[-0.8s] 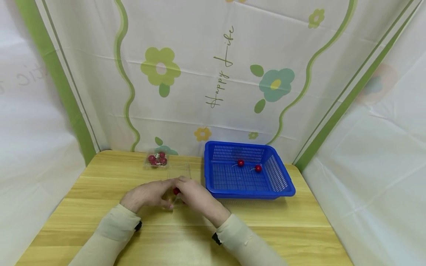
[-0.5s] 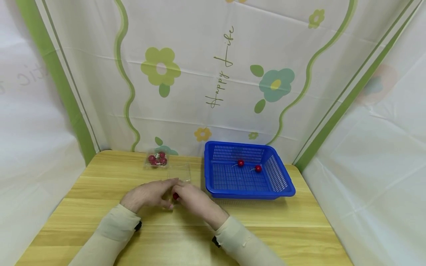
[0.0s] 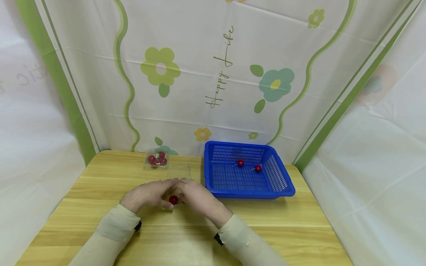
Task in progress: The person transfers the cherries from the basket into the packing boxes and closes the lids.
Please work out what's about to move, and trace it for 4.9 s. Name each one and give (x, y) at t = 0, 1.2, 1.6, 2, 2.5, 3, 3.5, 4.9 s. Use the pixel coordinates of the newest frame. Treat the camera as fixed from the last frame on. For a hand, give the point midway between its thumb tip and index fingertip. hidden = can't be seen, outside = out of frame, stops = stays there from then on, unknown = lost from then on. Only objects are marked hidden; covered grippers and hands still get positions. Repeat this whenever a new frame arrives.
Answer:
right hand: (174, 195) (211, 168) (223, 167) (236, 164) (250, 165) (257, 170) (258, 173) (250, 172)

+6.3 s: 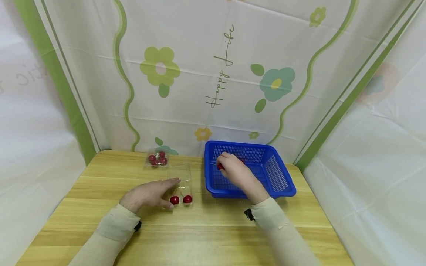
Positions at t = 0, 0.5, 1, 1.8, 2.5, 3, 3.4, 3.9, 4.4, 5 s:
red cherry: (220, 166) (206, 170) (194, 179) hidden hidden (186, 191) stops
right hand: (218, 169) (204, 172) (193, 180) (183, 191) (182, 191) (188, 180) (200, 168) (215, 162) (228, 159) (237, 163)

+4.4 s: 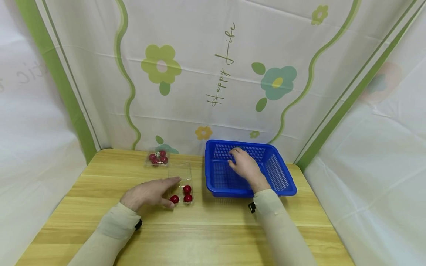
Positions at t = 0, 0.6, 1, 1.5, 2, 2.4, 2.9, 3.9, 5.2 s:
red cherry: (242, 161) (242, 161) (241, 163) (241, 165) (240, 167) (238, 164) (232, 163) (220, 161) (192, 174)
right hand: (229, 158) (237, 162) (238, 166) (240, 171) (239, 171) (237, 168) (231, 166) (217, 165) (189, 176)

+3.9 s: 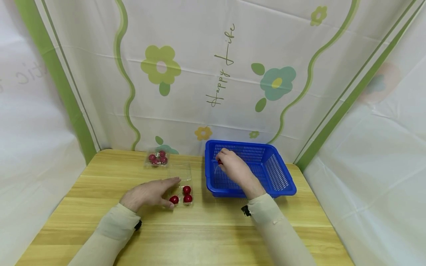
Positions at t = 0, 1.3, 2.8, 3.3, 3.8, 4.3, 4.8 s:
red cherry: (174, 199) (174, 199) (174, 199) (171, 207) (171, 214) stops
red cherry: (186, 190) (186, 190) hidden hidden (185, 202) stops
red cherry: (220, 161) (192, 175) (178, 195) (177, 201) (177, 207) stops
clear plastic clamshell box: (180, 188) (180, 188) (180, 188) (178, 192) (178, 199) stops
right hand: (217, 165) (189, 177) (177, 188) (178, 202) (183, 209) stops

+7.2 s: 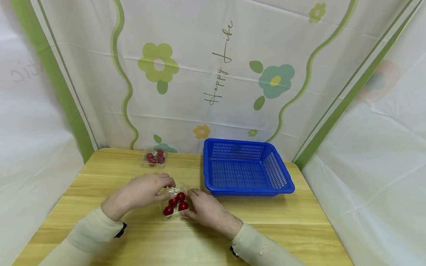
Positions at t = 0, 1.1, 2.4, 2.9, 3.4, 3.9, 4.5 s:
red cherry: (168, 210) (169, 206) (169, 196) (170, 194) (169, 194) hidden hidden
red cherry: (181, 197) (180, 193) (184, 187) (185, 187) (185, 186) (185, 185) (179, 175)
red cherry: (173, 202) (172, 197) (176, 189) (176, 189) (176, 188) hidden hidden
clear plastic clamshell box: (174, 201) (175, 198) (177, 191) (178, 190) (177, 189) (179, 188) (175, 178)
left hand: (173, 195) (170, 206) (166, 191) (166, 188) (166, 189) (180, 197) (175, 188)
right hand: (183, 208) (186, 201) (189, 192) (190, 191) (190, 191) (189, 191) (184, 191)

